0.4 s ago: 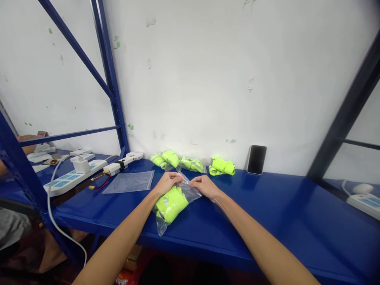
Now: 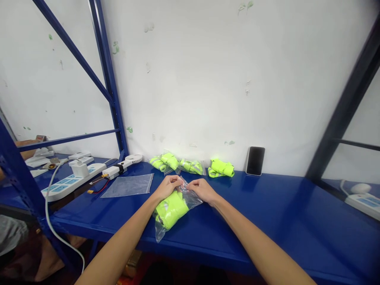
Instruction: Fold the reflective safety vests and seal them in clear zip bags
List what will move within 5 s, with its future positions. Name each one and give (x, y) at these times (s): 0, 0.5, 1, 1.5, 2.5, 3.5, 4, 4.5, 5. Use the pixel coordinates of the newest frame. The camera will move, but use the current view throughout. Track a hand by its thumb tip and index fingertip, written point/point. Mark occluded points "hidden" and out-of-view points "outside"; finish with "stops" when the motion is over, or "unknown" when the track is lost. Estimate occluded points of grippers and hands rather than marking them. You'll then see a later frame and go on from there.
neon safety vest in clear zip bag: (173, 208) (173, 210) (172, 207) (177, 212) (180, 223) (181, 155) stops
neon reflective strap vest: (221, 168) (221, 168) (221, 168) (221, 168) (221, 168) (211, 184) (204, 195) (188, 200) (180, 190)
left hand: (185, 181)/(183, 185) (186, 186)/(186, 188) (182, 180)/(182, 184) (180, 181)/(180, 186) (187, 195)/(182, 199) (176, 182)/(180, 184) (180, 178)/(182, 169) (186, 189)/(189, 171) (185, 182)/(186, 177)
right hand: (188, 188)/(187, 191) (187, 186)/(187, 189) (189, 187)/(190, 192) (191, 189)/(193, 194) (186, 196)/(190, 199) unknown

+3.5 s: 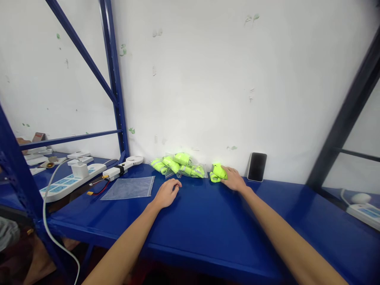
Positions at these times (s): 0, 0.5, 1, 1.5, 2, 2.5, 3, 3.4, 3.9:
neon reflective strap vest: (216, 189) (209, 201) (193, 206) (185, 195) (186, 220) (187, 228) (183, 228) (188, 229) (186, 230)
left hand: (178, 186)/(182, 188) (183, 182)/(185, 172) (190, 193)/(192, 175) (188, 186)/(189, 180) (176, 173)/(188, 176) (186, 184)/(186, 176) (183, 181)/(189, 184) (188, 185)/(188, 180) (186, 187)/(187, 180)

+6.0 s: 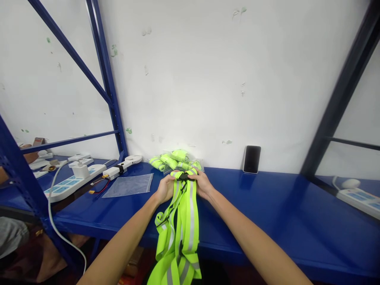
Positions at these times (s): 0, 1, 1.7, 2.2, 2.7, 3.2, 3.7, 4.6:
neon reflective strap vest: (180, 222) (177, 218) (180, 216) (181, 206) (178, 200) (183, 191) (185, 187) (187, 187)
left hand: (176, 180)/(180, 174) (178, 178)/(184, 172) (178, 173)/(181, 171) (180, 180)/(177, 167) (179, 180)/(180, 172) (184, 178)/(187, 175) (180, 176)/(187, 176) (186, 187)/(186, 172)
right hand: (188, 177)/(191, 167) (188, 176)/(191, 168) (187, 183)/(187, 178) (186, 181)/(184, 175) (188, 177)/(186, 176) (189, 180)/(191, 165) (191, 184)/(184, 175) (189, 183)/(185, 179)

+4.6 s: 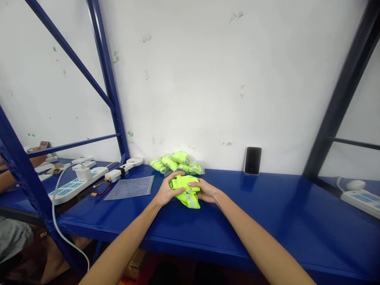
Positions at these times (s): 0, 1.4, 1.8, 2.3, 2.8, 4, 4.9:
neon reflective strap vest: (186, 189) (189, 179) (185, 181) (187, 181) (186, 181) (186, 180) (190, 180)
clear zip bag: (131, 188) (131, 188) (131, 188) (131, 188) (141, 184) (155, 186) (158, 183)
left hand: (186, 189)/(185, 174) (189, 185)/(186, 179) (183, 184)/(175, 172) (164, 173)/(166, 168) (161, 176)/(163, 174) (170, 178)/(172, 179) (182, 194)/(180, 178)
right hand: (188, 185)/(185, 181) (195, 181)/(192, 168) (186, 191)/(185, 177) (188, 179)/(190, 175) (190, 173)/(191, 172) (190, 172)/(190, 171) (193, 172)/(194, 170)

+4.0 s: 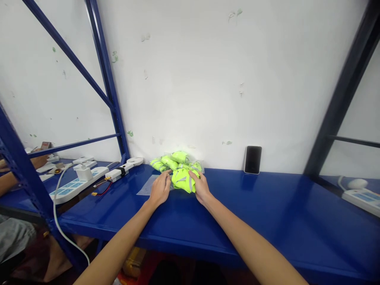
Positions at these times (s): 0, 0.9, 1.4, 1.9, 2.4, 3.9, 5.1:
neon reflective strap vest: (185, 180) (190, 179) (186, 184) (184, 185) (183, 186) (163, 195) (164, 196)
clear zip bag: (154, 186) (157, 183) (158, 188) (157, 188) (158, 188) (166, 194) (166, 194)
left hand: (169, 177)/(171, 179) (181, 193)/(179, 178) (183, 198)/(180, 173) (186, 197)/(183, 176) (184, 202)/(183, 176) (183, 178)/(189, 169) (178, 171)/(175, 176)
right hand: (190, 171)/(190, 170) (193, 171)/(194, 170) (187, 177)/(188, 174) (185, 182)/(188, 176) (185, 185)/(189, 178) (182, 178)/(173, 181) (181, 185)/(181, 184)

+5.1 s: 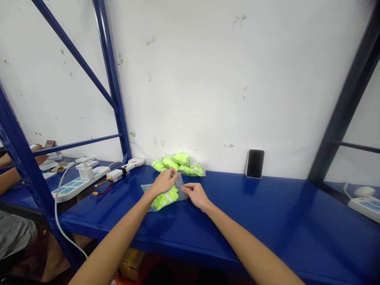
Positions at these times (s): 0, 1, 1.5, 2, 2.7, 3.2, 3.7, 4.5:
left hand: (180, 173)/(176, 177) (177, 171)/(178, 177) (178, 171)/(178, 177) (180, 171)/(180, 177) (184, 174)/(184, 179) (180, 175)/(181, 179) (179, 175)/(179, 177) (178, 173)/(179, 175)

